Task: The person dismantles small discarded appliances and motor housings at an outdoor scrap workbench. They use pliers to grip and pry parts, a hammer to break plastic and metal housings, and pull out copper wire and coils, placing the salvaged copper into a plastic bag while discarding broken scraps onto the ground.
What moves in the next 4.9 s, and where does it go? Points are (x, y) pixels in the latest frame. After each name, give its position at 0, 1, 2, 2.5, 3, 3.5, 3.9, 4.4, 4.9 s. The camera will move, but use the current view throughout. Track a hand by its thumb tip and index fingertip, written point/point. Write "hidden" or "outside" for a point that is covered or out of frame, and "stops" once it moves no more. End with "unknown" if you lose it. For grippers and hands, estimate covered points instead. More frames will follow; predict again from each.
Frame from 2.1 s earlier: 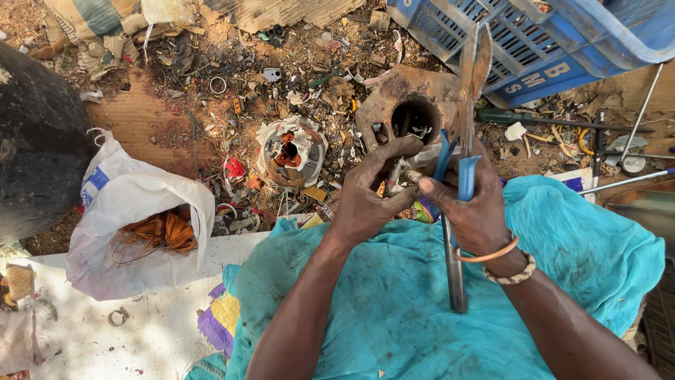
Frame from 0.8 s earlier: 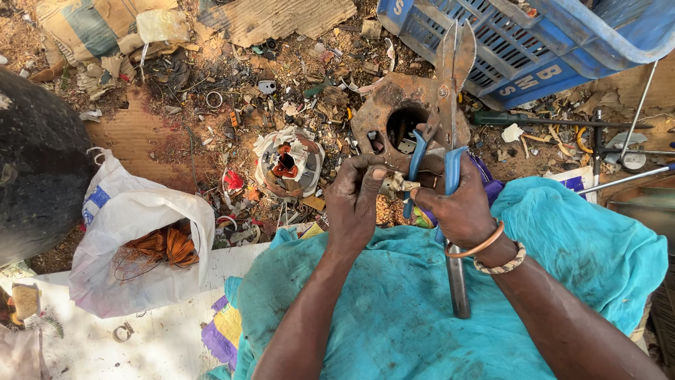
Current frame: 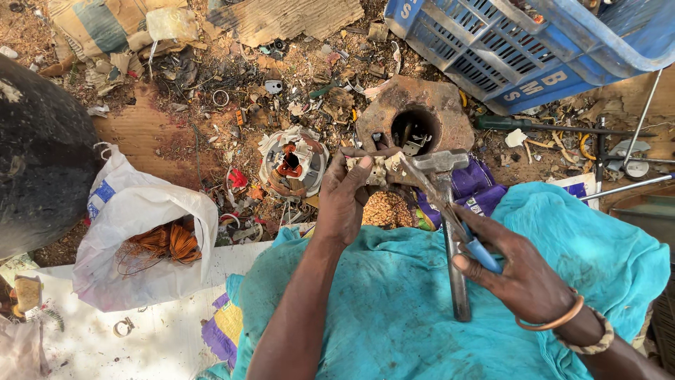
blue-handled metal snips: (443, 209) (434, 215) (406, 231) (389, 187) stops
steel hammer: (450, 227) (450, 227) (450, 227) (450, 227) (450, 227) (450, 227) (393, 148) (404, 151) (377, 121)
small cream plastic casing: (378, 167) (373, 156) (369, 146) (374, 151) (373, 153) (272, 64) stops
small white coil bobbin: (393, 161) (396, 148) (386, 128) (416, 145) (417, 173) (403, 162) (352, 121) stops
left hand: (365, 160)/(366, 156) (374, 147)/(375, 142) (379, 137)/(373, 125) (350, 116)/(377, 107) (364, 118)/(379, 121) (321, 102)/(306, 81) (356, 124)/(359, 113) (355, 130)/(350, 122) (353, 131)/(347, 125)
right hand: (452, 260)/(456, 203) (429, 245)/(435, 212) (402, 219)/(416, 205) (428, 145)/(418, 138) (422, 179)/(416, 171) (406, 168)/(408, 159) (398, 145)/(410, 131) (396, 168)/(404, 173) (391, 154)/(402, 129)

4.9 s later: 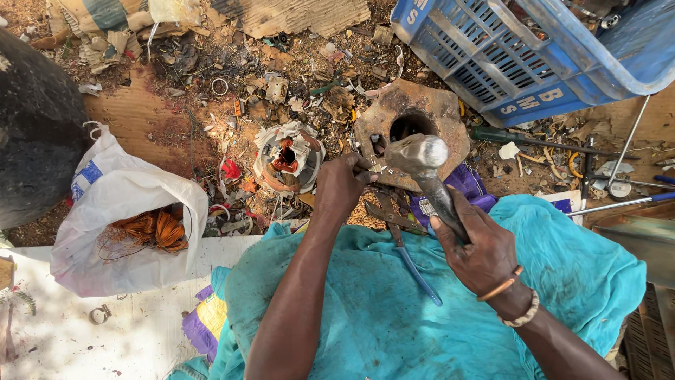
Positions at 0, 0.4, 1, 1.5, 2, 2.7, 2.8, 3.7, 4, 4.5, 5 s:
steel hammer: (435, 190) (427, 191) (410, 187) (413, 171) (398, 167) (427, 167) (424, 169) (422, 147) (399, 154) (407, 151) (434, 191)
small white coil bobbin: (376, 169) (371, 170) (368, 164) (368, 157) (362, 152) (365, 145) (362, 144) (355, 145) (355, 139) (356, 138) (408, 155)
left hand: (374, 176)/(366, 166) (370, 177)/(364, 165) (369, 172)/(361, 161) (367, 165)/(360, 156) (368, 161)/(355, 146) (363, 151)/(354, 140) (359, 150)/(355, 141) (353, 142)/(350, 143) (354, 142)/(351, 150) (353, 143)/(350, 150) (402, 171)/(408, 156)
right hand: (434, 223)/(452, 189) (427, 220)/(445, 187) (412, 216)/(427, 180) (418, 207)/(436, 169) (407, 196)/(423, 163) (427, 205)/(446, 175) (423, 206)/(441, 176) (420, 180)/(437, 146) (403, 181)/(418, 146) (408, 185)/(421, 153) (413, 180)/(422, 150)

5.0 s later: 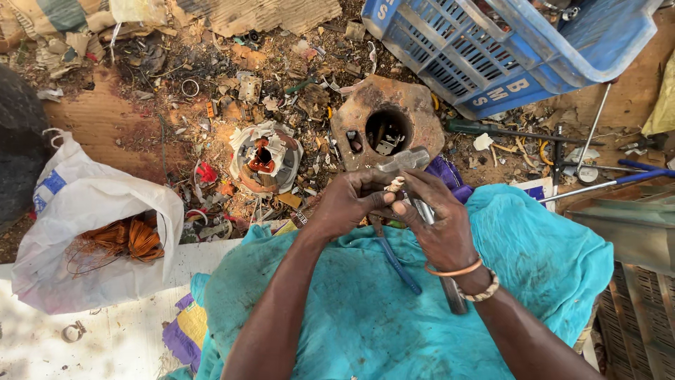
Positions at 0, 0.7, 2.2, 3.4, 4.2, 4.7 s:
small white coil bobbin: (395, 185) (389, 192) (413, 212) (417, 232) (412, 244) (411, 225)
thin copper wire strand: hidden hidden (392, 192) (401, 227) hidden hidden
left hand: (391, 198)/(395, 183) (379, 191)/(381, 181) (393, 197)/(399, 182) (395, 232)/(404, 207) (178, 251)/(152, 236) (409, 230)/(405, 221)
right hand: (401, 210)/(407, 182) (392, 203)/(388, 189) (417, 220)/(422, 207) (417, 246)/(410, 251) (409, 252)/(401, 236) (407, 231)/(421, 203)

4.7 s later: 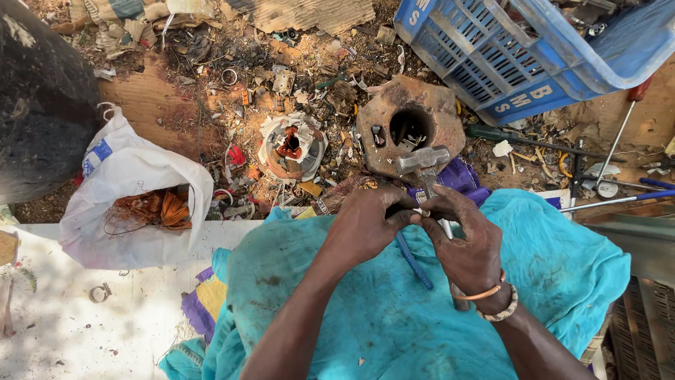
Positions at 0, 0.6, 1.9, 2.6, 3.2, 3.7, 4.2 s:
steel hammer: (432, 195) (431, 202) (405, 225) (422, 219) (402, 185) (414, 186) (413, 188)
small white coil bobbin: (421, 212) (371, 156) (368, 167) (369, 175) stops
left hand: (417, 217)/(412, 207) (365, 161)/(362, 156) (364, 170)/(365, 165) (367, 177)/(366, 171) stops
right hand: (415, 221)/(436, 183) (422, 208)/(418, 214) (416, 135)/(421, 116) (416, 212)/(416, 218) (401, 209)/(415, 185) (408, 209)/(424, 186) (411, 214)/(427, 189)

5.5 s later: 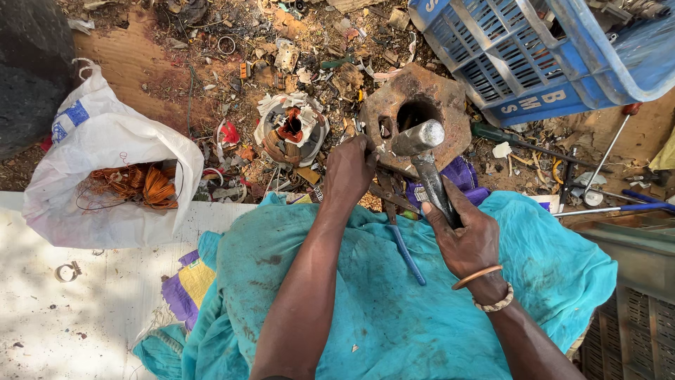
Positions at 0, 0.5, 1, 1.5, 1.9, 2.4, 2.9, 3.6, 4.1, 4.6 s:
steel hammer: (430, 177) (413, 176) (436, 164) (455, 165) (438, 177) (431, 169) (447, 170) (429, 182) (451, 181) (441, 182)
right hand: (423, 208)/(445, 178) (410, 197)/(425, 168) (430, 193)/(453, 164) (446, 199)/(469, 169) (431, 206)/(452, 178) (427, 197)/(446, 166) (440, 204)/(461, 173) (423, 209)/(437, 179) (441, 214)/(459, 184) (433, 208)/(452, 178)

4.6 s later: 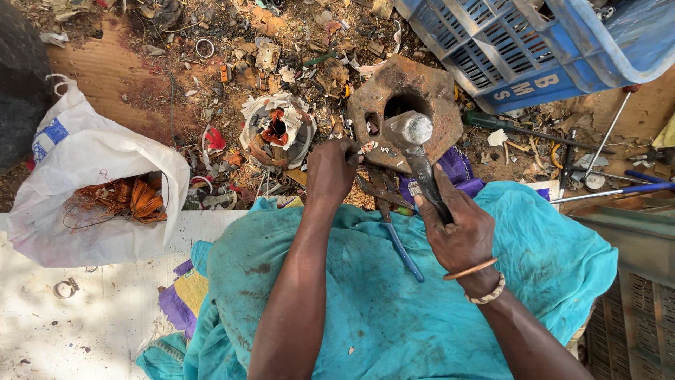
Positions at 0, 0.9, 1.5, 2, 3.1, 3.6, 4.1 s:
steel hammer: (423, 172) (437, 211) stops
small white coil bobbin: (365, 149) (417, 185) (401, 196) (426, 224) (433, 234) hidden hidden
thin copper wire strand: hidden hidden (386, 179) (286, 154) (130, 221) hidden hidden
round broken motor housing: (278, 131) (278, 131) (278, 131) (278, 131) (278, 131) (294, 135) (315, 130)
left hand: (358, 157)/(356, 150) (397, 191)/(401, 174) (369, 158)/(373, 161) (238, 136)/(249, 137) (135, 215)/(130, 209) (317, 156)/(297, 117) (317, 142)/(290, 116)
right hand: (419, 199)/(437, 166) (407, 192)/(413, 173) (401, 205)/(401, 196) (428, 234)/(424, 223) (435, 245)/(423, 226) (417, 206)/(423, 171) (449, 220)/(463, 199)

